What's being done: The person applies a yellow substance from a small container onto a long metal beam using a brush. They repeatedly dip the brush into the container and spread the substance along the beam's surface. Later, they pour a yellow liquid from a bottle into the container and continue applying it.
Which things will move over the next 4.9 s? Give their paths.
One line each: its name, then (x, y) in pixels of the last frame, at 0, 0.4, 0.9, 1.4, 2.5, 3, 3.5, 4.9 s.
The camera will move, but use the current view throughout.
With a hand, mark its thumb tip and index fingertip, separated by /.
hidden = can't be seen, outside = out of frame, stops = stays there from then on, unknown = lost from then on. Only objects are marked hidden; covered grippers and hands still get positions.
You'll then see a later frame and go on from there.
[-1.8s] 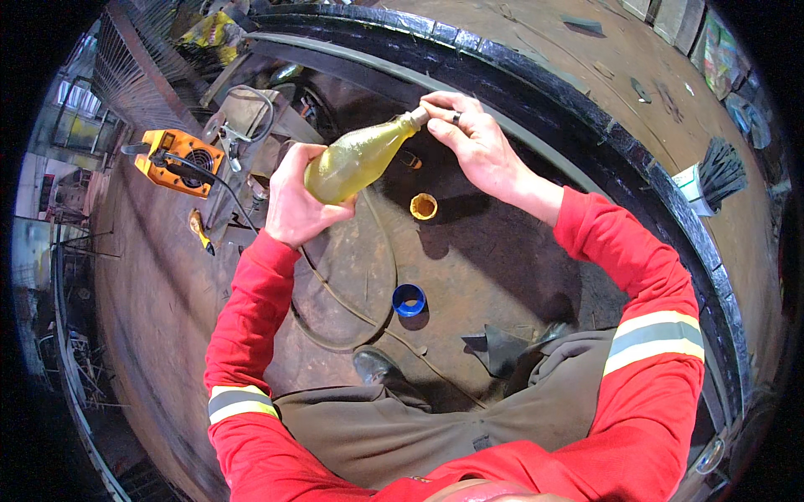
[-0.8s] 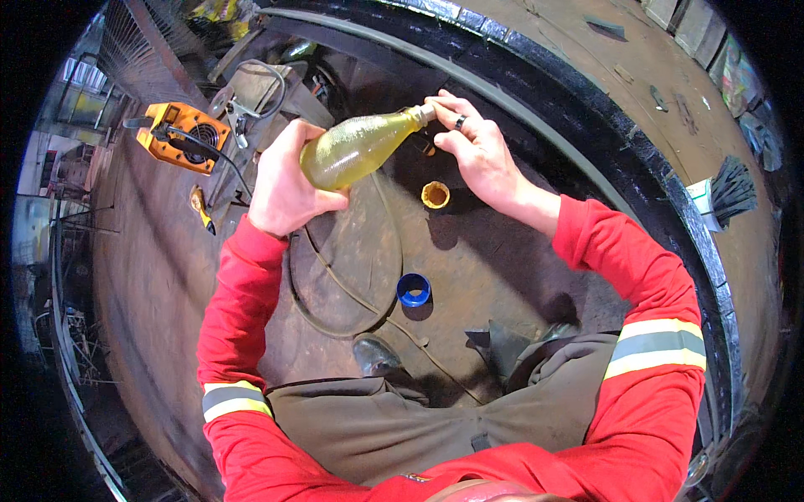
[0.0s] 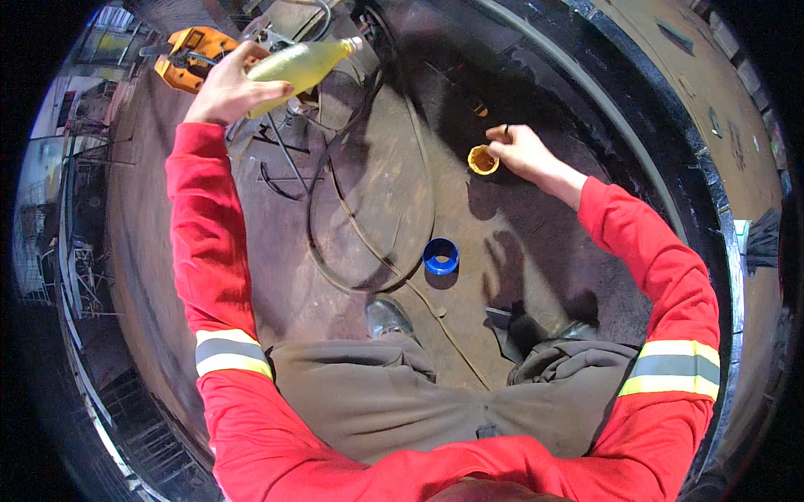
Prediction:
plastic bottle of yellow liquid: (297, 68) (336, 147) (310, 216) (255, 190) (368, 116) (458, 72) (479, 69) (529, 105)
left hand: (286, 88)/(267, 58) (334, 158)/(312, 134) (306, 233)/(295, 196) (255, 201)/(229, 185) (378, 130)/(343, 82) (463, 76)/(441, 39) (476, 80)/(466, 58) (533, 127)/(525, 87)
right hand: (489, 146)/(489, 135) (477, 199)/(476, 191) (479, 208)/(479, 199) (485, 217)/(484, 211) (494, 233)/(492, 222) (525, 231)/(524, 221) (522, 224)/(522, 214) (532, 231)/(531, 220)

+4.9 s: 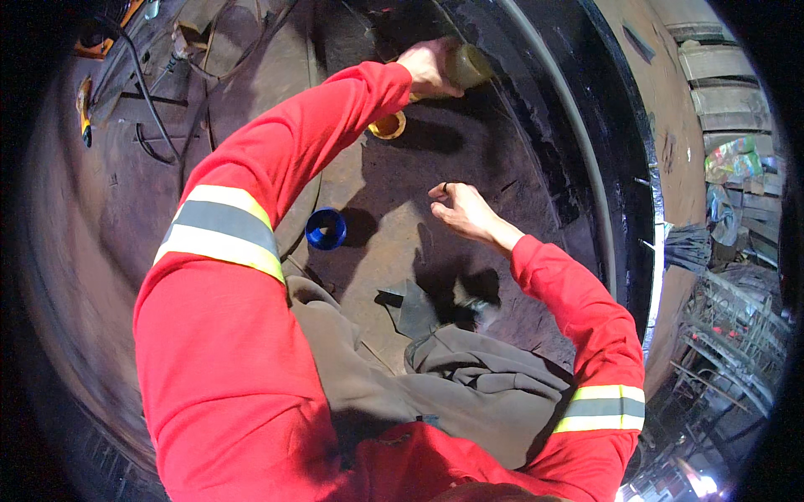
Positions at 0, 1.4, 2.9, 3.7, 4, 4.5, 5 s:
plastic bottle of yellow liquid: (460, 68) (452, 74) (442, 59) stops
small yellow-stained open container: (388, 125) (388, 125) (385, 124) (383, 123) (393, 126) (393, 124) (410, 143)
yellow-handled paintbrush: (84, 109) (84, 109) (84, 109) (84, 109) (84, 109) (88, 109) (59, 135)
left hand: (459, 92)/(459, 47) (449, 97)/(453, 52) (442, 79)/(440, 31) (432, 76)/(416, 25) (256, 75)/(234, 54) (100, 119)/(104, 126) (68, 152)/(76, 159)

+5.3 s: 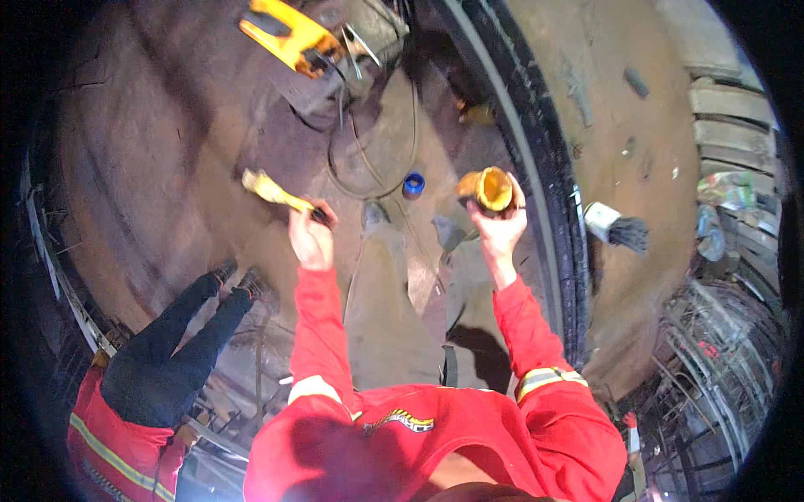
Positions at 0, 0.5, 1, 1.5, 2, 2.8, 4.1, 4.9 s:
yellow-handled paintbrush: (279, 195) (124, 240) hidden hidden hidden hidden hidden hidden
left hand: (303, 204)/(308, 200) (142, 336)/(144, 241) unknown

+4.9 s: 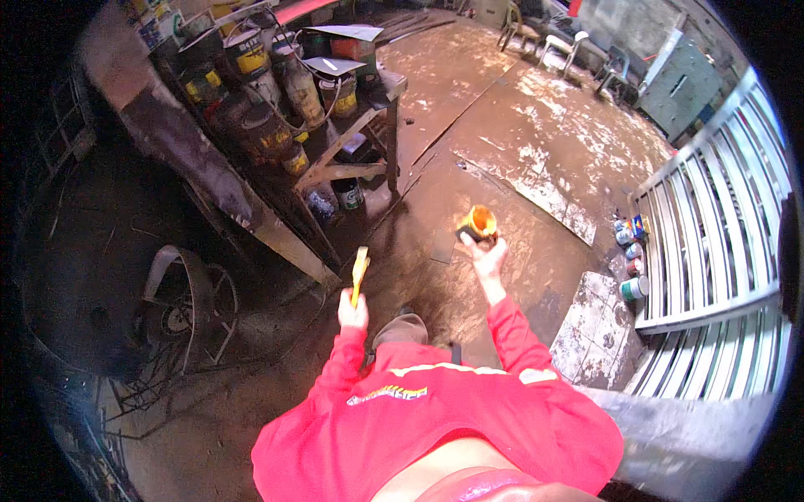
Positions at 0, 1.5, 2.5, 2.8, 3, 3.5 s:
small yellow-stained open container: (477, 227) (394, 76) (384, 75) stops
yellow-handled paintbrush: (358, 276) (396, 109) (398, 97) (396, 97) (396, 98) (397, 91)
left hand: (362, 299)/(355, 295) (405, 118)/(398, 117) (397, 106)/(392, 102) (392, 107)/(388, 102) (391, 109)/(386, 104) (394, 98)/(389, 93)
right hand: (466, 239)/(482, 226) (394, 84)/(395, 77) (415, 69)/(410, 69) (489, 122)/(491, 126) (515, 167)/(518, 174) (508, 151)/(510, 157)

